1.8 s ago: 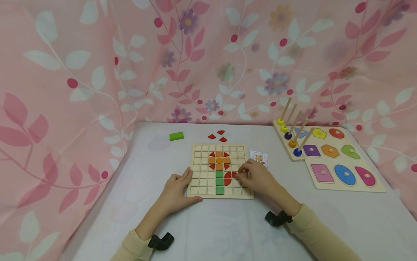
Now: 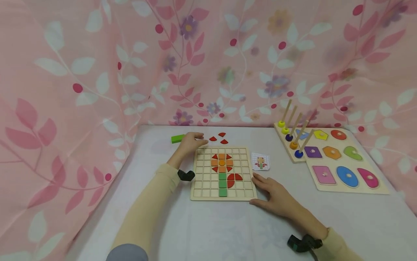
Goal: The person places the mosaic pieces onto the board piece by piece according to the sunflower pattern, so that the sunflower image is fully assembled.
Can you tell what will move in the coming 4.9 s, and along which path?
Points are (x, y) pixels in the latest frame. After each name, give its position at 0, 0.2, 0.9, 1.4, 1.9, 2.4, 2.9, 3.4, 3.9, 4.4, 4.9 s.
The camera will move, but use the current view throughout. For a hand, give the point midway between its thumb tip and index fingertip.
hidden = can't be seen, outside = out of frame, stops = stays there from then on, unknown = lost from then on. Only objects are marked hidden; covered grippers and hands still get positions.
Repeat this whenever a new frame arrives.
red quarter-circle mosaic piece: (213, 138) (213, 138) (213, 138) (213, 136) (212, 137) (212, 138) (212, 138) (215, 171) (215, 176) stops
left hand: (204, 138) (208, 137) (207, 135) (215, 138) (212, 138) (213, 138) (210, 139) (213, 172) (213, 178) stops

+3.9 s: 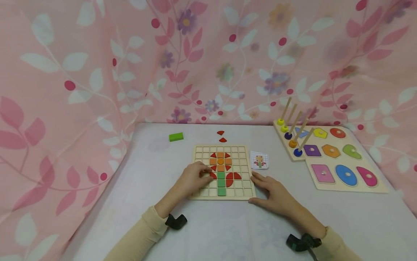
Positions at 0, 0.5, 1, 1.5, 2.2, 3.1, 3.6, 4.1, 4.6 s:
red quarter-circle mosaic piece: (221, 133) (221, 133) (221, 133) (221, 133) (221, 133) (217, 131) (203, 164) (204, 174) (206, 175)
left hand: (212, 177) (212, 177) (212, 177) (210, 152) (218, 133) (219, 135) (204, 167) (205, 179) (205, 178)

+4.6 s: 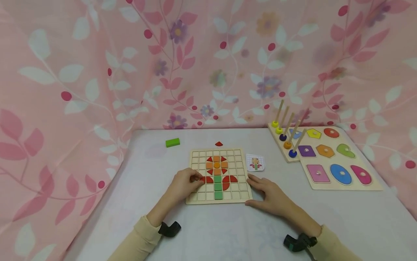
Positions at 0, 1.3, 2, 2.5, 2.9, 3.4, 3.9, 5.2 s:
red quarter-circle mosaic piece: (219, 144) (219, 144) (219, 142) (217, 139) (213, 139) (206, 164) (208, 186) (210, 187)
left hand: (202, 182) (213, 144) (214, 140) (219, 142) (215, 141) (208, 167) (211, 190) (210, 188)

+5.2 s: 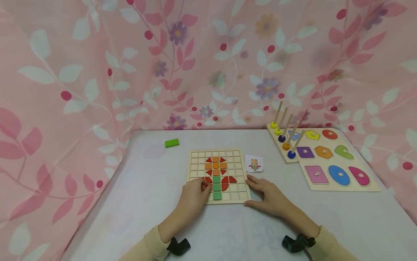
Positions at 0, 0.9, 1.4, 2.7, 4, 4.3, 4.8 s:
left hand: (209, 189) (193, 189) (205, 191) (207, 187) stops

